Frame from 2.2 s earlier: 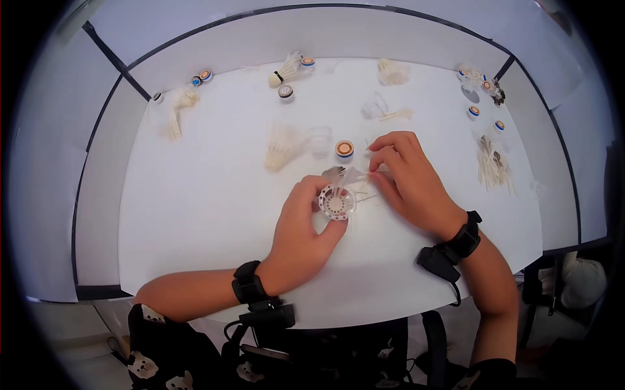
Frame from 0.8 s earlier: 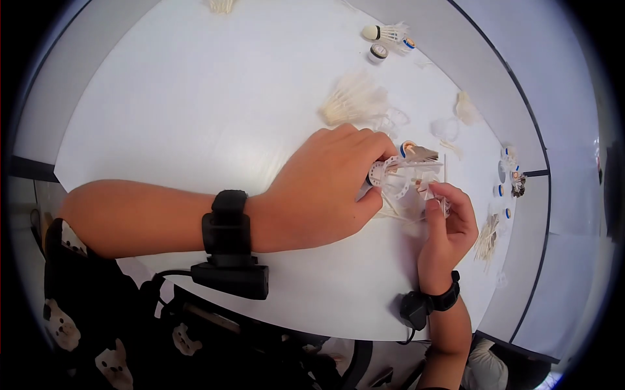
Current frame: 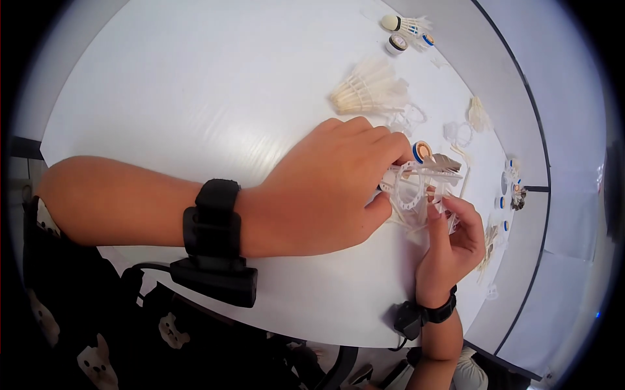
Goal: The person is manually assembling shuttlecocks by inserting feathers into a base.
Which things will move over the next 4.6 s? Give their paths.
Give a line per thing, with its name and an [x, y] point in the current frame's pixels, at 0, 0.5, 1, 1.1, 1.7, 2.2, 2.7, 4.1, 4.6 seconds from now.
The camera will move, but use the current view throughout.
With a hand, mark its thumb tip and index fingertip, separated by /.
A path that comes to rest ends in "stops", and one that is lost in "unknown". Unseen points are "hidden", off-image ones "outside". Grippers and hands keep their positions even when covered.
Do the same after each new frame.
white feather: [439, 203] [470, 207] [470, 215] [467, 215] [455, 215] [452, 214] [446, 211] [439, 209] [437, 210]
left hand: [375, 193]/[402, 166] [377, 191]/[401, 165] [376, 195]/[400, 170] [376, 195]/[399, 171] [374, 194]/[400, 173] [375, 196]/[403, 173] [374, 197]/[402, 176] [374, 197]/[400, 178] [369, 197]/[394, 180]
right hand: [430, 212]/[441, 200] [460, 220]/[469, 214] [474, 237]/[477, 230] [472, 238]/[476, 232] [468, 235]/[476, 235] [460, 230]/[475, 228] [454, 222]/[470, 222] [432, 220]/[450, 220] [426, 219]/[443, 220]

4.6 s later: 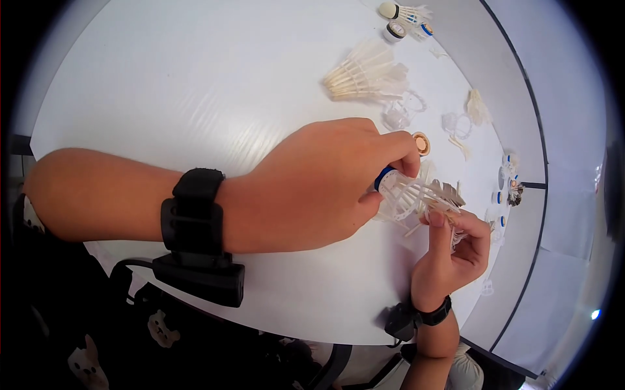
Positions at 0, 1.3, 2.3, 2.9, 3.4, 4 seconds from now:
shuttlecock base with white plastic frame: [396, 188] [387, 179] [382, 191] [369, 184] [395, 193] [394, 204]
white feather: [439, 206] [477, 236] [453, 219] [437, 213] [453, 216] [438, 215]
left hand: [370, 192]/[397, 173] [364, 186]/[392, 159] [366, 200]/[386, 177] [364, 201]/[390, 168] [382, 207]/[405, 173] [385, 214]/[406, 186]
right hand: [428, 215]/[446, 217] [486, 259]/[498, 229] [447, 227]/[468, 223] [459, 230]/[463, 220] [452, 230]/[468, 222] [435, 227]/[456, 219]

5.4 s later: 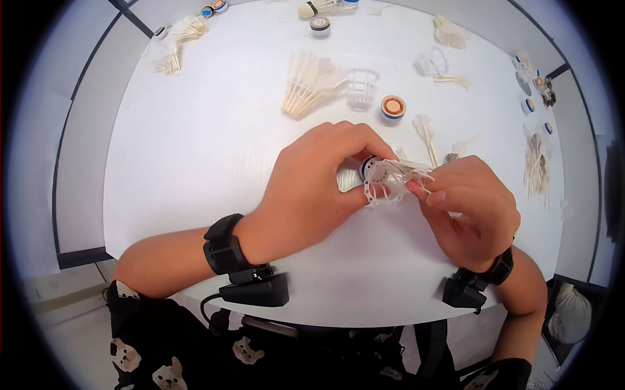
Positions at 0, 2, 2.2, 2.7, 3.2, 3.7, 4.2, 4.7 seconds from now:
shuttlecock base with white plastic frame: [382, 178] [387, 177] [385, 170] [366, 141] [351, 117] [315, 89] [334, 98] [338, 90]
cream white feather: [453, 80] [453, 80] [453, 80] [453, 80] [441, 77] [439, 82] [427, 85] [406, 96]
left hand: [382, 187]/[384, 163] [378, 191]/[386, 165] [379, 186]/[383, 155] [381, 172]/[351, 137] [370, 144]/[344, 109] [345, 110]/[315, 82] [340, 126]/[325, 93] [343, 122]/[328, 86]

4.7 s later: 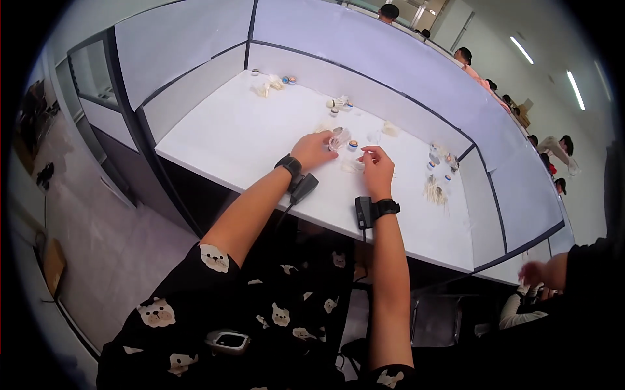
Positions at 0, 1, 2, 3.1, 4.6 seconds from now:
right hand: [366, 155]/[362, 150] [363, 142]/[361, 140] [357, 143]/[359, 141] [350, 146]/[355, 142] [357, 149]/[355, 151]

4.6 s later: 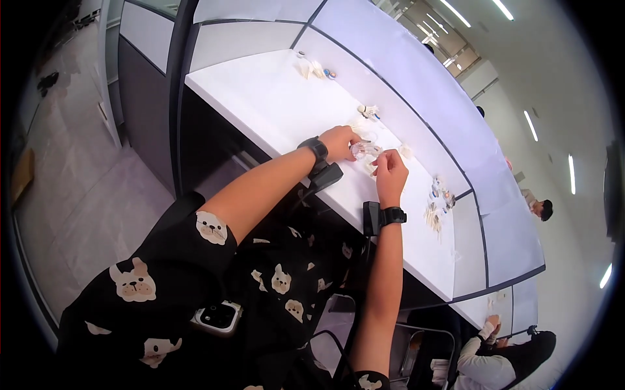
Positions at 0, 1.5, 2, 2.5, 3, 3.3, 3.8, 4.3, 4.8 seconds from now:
cream white feather: [378, 156] [376, 155] [376, 154] [408, 171] [387, 169] hidden hidden hidden hidden
white feather: hidden hidden hidden hidden hidden [372, 167] [380, 155] [390, 160] [392, 155]
left hand: [352, 162]/[357, 147] [351, 160]/[358, 148] [352, 160]/[357, 147] [355, 157]/[353, 141] [356, 156]/[353, 142] [356, 156]/[352, 144] [356, 155]/[352, 143] [356, 156]/[354, 144] [352, 156]/[353, 134]
right hand: [381, 155]/[378, 157] [376, 155]/[373, 157] [376, 155]/[372, 153] [400, 169]/[404, 166] [381, 171]/[385, 163] [374, 170]/[379, 169] [384, 160]/[385, 160] [389, 162]/[388, 160] [386, 158]/[389, 154]

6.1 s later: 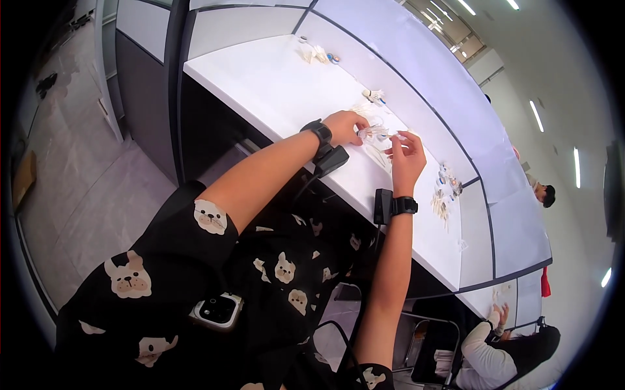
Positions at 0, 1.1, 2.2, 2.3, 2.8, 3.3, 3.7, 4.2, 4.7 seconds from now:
white feather: [396, 137] [393, 140] [386, 140] [387, 139] [383, 139] [387, 137] stops
right hand: [393, 138]/[398, 132] [391, 139]/[395, 135] [387, 138]/[386, 140] [387, 138]/[387, 139] [383, 138]/[384, 140] [388, 138]/[388, 136] stops

